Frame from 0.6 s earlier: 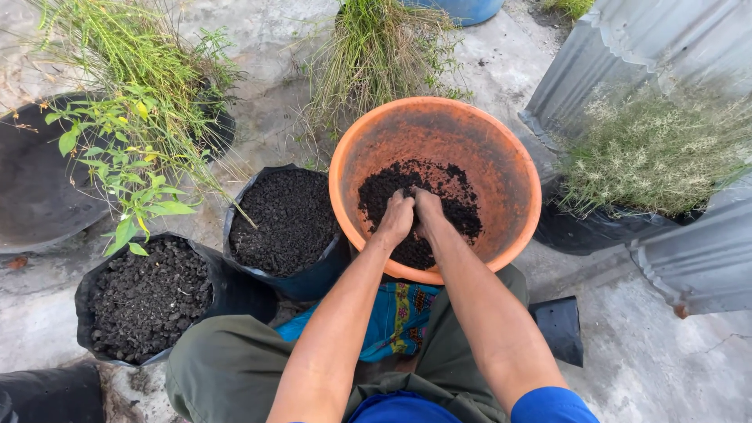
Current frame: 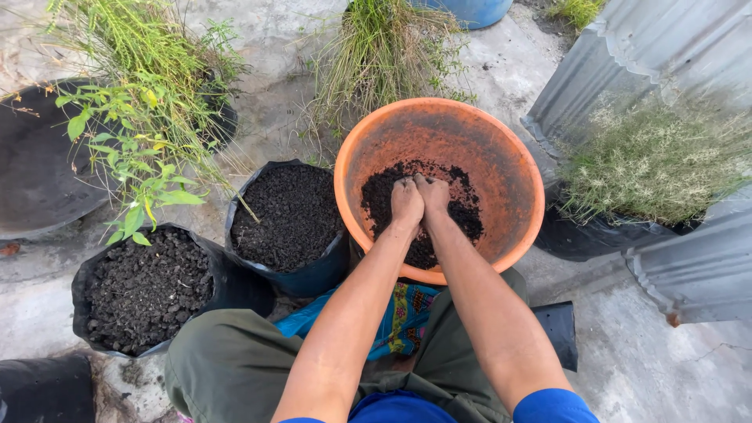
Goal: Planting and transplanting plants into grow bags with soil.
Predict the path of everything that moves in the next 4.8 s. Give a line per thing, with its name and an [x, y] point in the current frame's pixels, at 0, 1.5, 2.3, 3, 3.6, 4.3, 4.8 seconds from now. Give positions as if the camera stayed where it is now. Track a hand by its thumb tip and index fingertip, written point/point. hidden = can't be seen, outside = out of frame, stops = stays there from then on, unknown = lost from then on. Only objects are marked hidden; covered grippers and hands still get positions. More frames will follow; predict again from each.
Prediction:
handful of dark soil: [418, 181] [302, 194] [290, 178] [302, 202] [298, 213] [301, 175] [300, 205]
left hand: [410, 178]/[415, 178] [304, 194]/[305, 187] [295, 185]/[293, 178] [303, 218]/[303, 215] [298, 224]/[302, 219] [301, 184]/[301, 181] [298, 223]/[298, 215]
right hand: [416, 174]/[419, 185] [313, 186]/[316, 183] [297, 180]/[298, 181] [309, 203]/[310, 201] [307, 213]/[308, 211] [312, 181]/[314, 175] [312, 199]/[302, 195]

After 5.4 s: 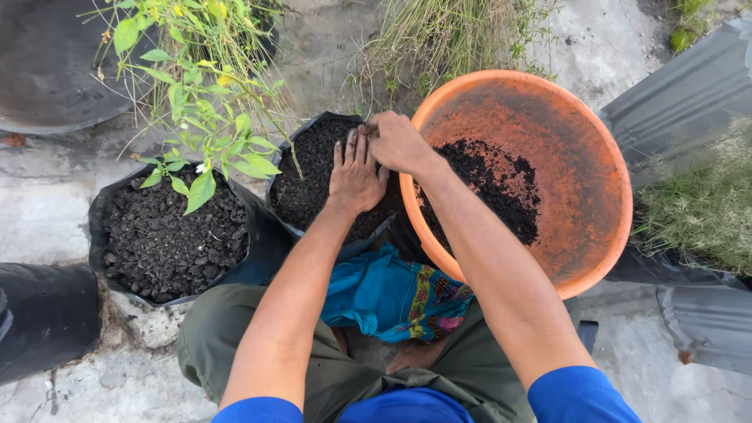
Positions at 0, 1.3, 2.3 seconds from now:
left hand: [387, 167]/[370, 133] [393, 169]/[387, 139] [352, 194]/[345, 167]
right hand: [375, 136]/[371, 133] [366, 132]/[359, 126] [361, 156]/[352, 147]

